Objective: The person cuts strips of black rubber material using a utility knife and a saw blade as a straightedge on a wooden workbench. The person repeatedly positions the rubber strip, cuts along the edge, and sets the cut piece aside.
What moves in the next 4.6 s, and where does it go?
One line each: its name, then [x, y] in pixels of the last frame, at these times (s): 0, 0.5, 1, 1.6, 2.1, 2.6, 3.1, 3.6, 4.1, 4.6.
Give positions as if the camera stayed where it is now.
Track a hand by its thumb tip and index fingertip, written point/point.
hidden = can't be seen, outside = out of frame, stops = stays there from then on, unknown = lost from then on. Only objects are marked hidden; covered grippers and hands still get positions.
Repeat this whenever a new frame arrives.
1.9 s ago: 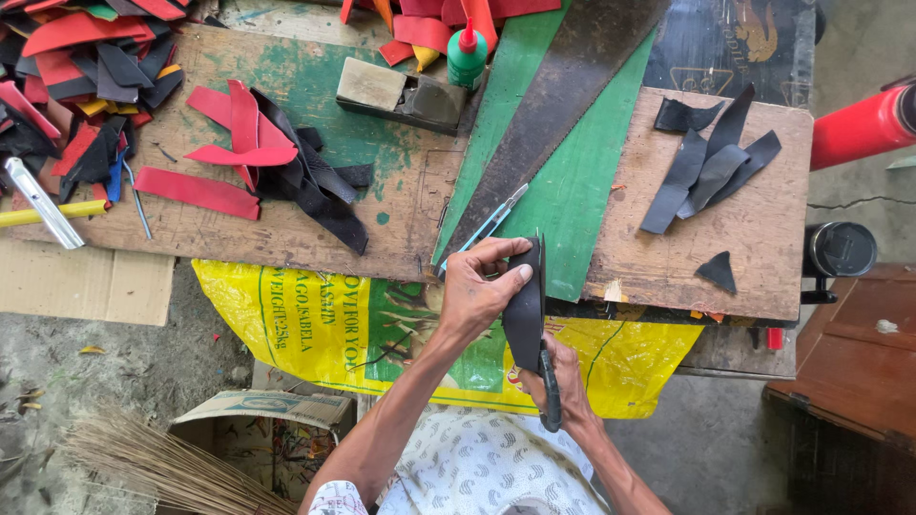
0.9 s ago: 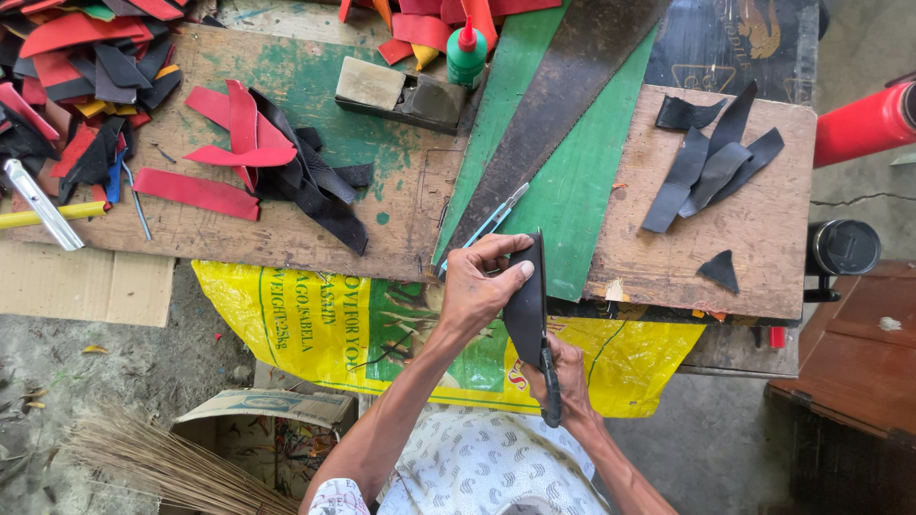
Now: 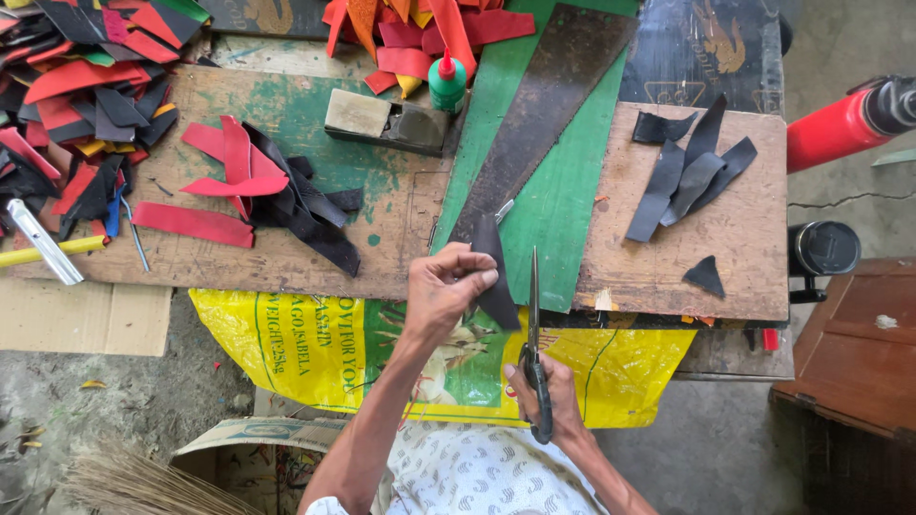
black-handled scissors: [532, 358] [521, 363] [520, 366] [523, 367] [578, 287] [554, 241] [569, 247] [558, 244] [614, 238] [614, 238]
wide black rubber strip: [492, 272] [485, 249] [483, 248] [485, 250] [475, 257] [483, 269] [633, 189] [643, 167] stops
left hand: [503, 271]/[500, 255] [497, 270]/[486, 213] [493, 272]/[477, 209] [498, 272]/[481, 209] [477, 267]/[444, 208] [451, 281]/[476, 254] [358, 230]/[375, 196] [314, 179]/[308, 162] [304, 194]/[310, 175] [500, 229]/[518, 201]
right hand: [509, 369]/[524, 384] [492, 386]/[511, 380] [503, 389]/[512, 389] [513, 390]/[514, 391] [549, 314]/[584, 321] [551, 289]/[564, 258] [645, 213]/[652, 198] [543, 271]/[567, 239] [625, 246]/[660, 223] [644, 213]/[678, 182]

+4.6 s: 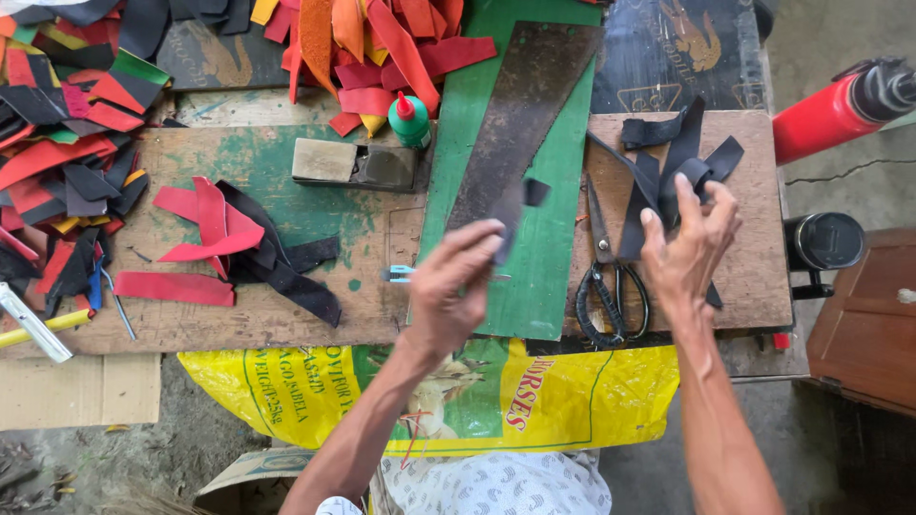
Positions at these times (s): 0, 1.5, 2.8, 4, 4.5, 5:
light blue utility knife: [406, 273] [452, 309] [457, 309] [367, 262] [440, 385] [433, 405]
rusty saw blade: [508, 140] [508, 140] [508, 140] [495, 150] [523, 202] [522, 219]
narrow black rubber strip: [515, 222] [502, 300] [502, 267] [492, 261] [482, 261] [482, 261]
left hand: [490, 263]/[502, 237] [488, 295]/[496, 294] [497, 304]/[498, 302] [408, 273]/[399, 277] [472, 377]/[477, 375] [466, 391]/[470, 389]
right hand: [642, 216]/[675, 181] [515, 335]/[500, 303] [508, 224]/[512, 211] [482, 314]/[495, 236] [481, 320]/[495, 261] [520, 304]/[526, 272]

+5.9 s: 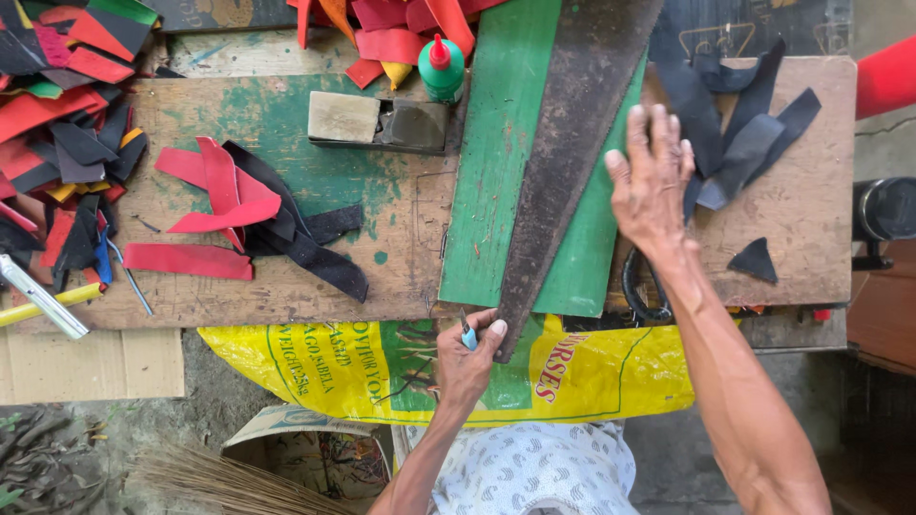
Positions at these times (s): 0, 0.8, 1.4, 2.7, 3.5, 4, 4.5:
light blue utility knife: [469, 338] [470, 338] [467, 337] [432, 340] [498, 218] [506, 212] [520, 187]
left hand: [501, 324]/[503, 312] [505, 325]/[503, 315] [503, 325]/[500, 316] [456, 329]/[449, 313] [509, 224]/[503, 202] [512, 212]/[507, 196] [526, 195]/[526, 182]
right hand: [613, 150]/[637, 105] [530, 233]/[545, 179] [531, 231]/[542, 177] [522, 252]/[540, 173] [534, 245]/[540, 168] [540, 244]/[540, 166] [546, 242]/[539, 167]

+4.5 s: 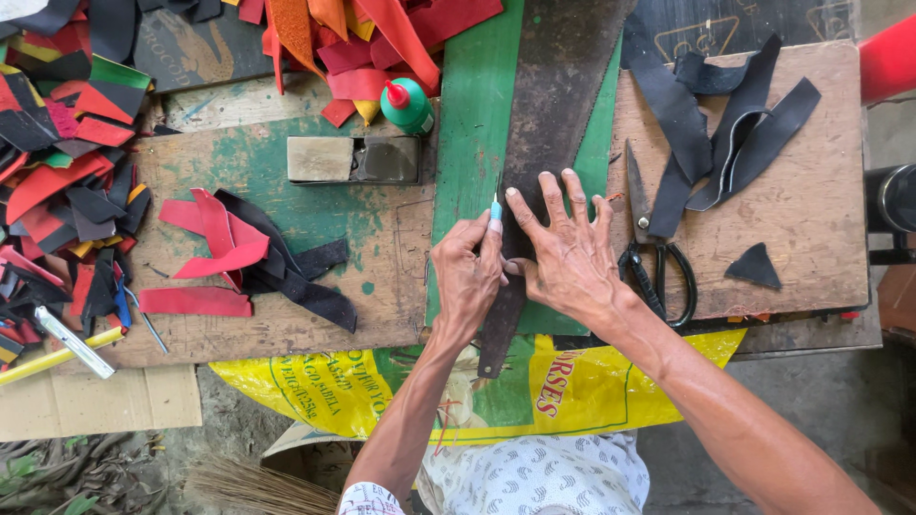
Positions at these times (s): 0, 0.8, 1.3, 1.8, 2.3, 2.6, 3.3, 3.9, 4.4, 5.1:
light blue utility knife: [495, 215] [498, 215] [495, 240] [481, 274] [495, 213] [493, 237] [471, 307] [491, 218] [492, 218] [486, 289]
left hand: [500, 223]/[501, 208] [499, 230]/[499, 227] [495, 257]/[495, 250] [480, 288]/[480, 270] [496, 221]/[498, 219] [493, 245]/[497, 243] [472, 318]/[476, 302] [493, 226]/[495, 227] [493, 234]/[495, 235] [486, 305]/[488, 291]
right hand: [527, 266]/[513, 193] [525, 267]/[512, 190] [517, 266]/[512, 190] [512, 271]/[509, 193] [518, 270]/[509, 192] [517, 269]/[508, 192] [507, 269]/[507, 191] [518, 269]/[507, 191] [522, 268]/[505, 191] [509, 268]/[508, 189]

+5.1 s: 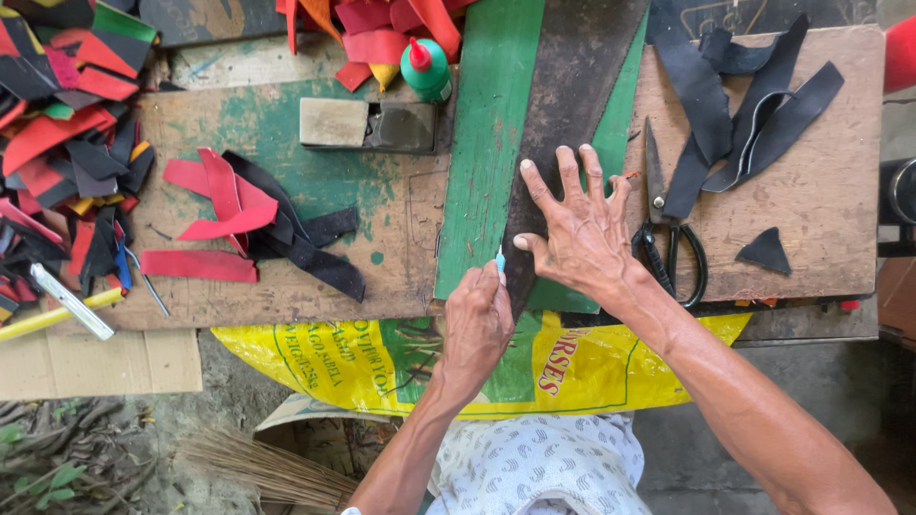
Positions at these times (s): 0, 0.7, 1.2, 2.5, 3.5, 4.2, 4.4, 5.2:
light blue utility knife: [499, 266] [489, 308] [402, 199] [385, 161] [410, 178] [391, 148] [389, 145] [512, 191]
left hand: [499, 282]/[501, 268] [489, 327]/[489, 307] [403, 198]/[411, 181] [398, 173]/[415, 189] [407, 176]/[420, 178] [408, 175]/[408, 160] [400, 173]/[401, 152] [515, 198]/[519, 182]

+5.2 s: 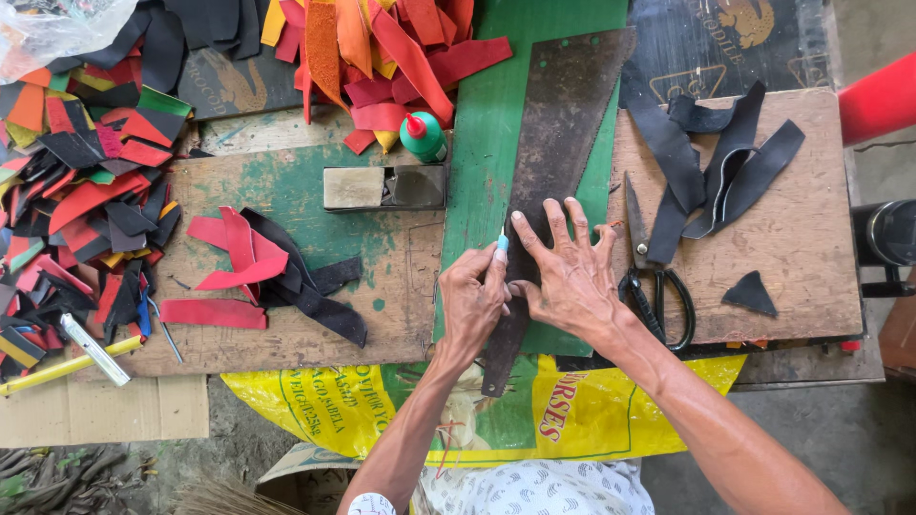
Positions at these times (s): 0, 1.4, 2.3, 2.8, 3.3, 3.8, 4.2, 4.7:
light blue utility knife: [501, 248] [496, 299] [502, 247] [503, 250] [463, 299] [412, 345] [353, 317] [437, 324]
rusty saw blade: [548, 183] [549, 181] [547, 185] [548, 184] [545, 184] [527, 170] [505, 155] [527, 147]
narrow black rubber strip: hidden hidden hidden hidden hidden [514, 284] [492, 250] [574, 300]
left hand: [504, 254]/[507, 239] [493, 312]/[498, 306] [502, 252]/[503, 240] [502, 259]/[504, 261] [472, 315]/[472, 312] [434, 344]/[425, 325] [376, 310]/[358, 288] [453, 326]/[432, 305]
right hand: [521, 291]/[517, 216] [519, 288]/[517, 214] [519, 288]/[517, 214] [526, 285]/[517, 213] [518, 283]/[516, 213] [530, 251]/[550, 205] [490, 262]/[501, 231] [572, 319]/[568, 297]

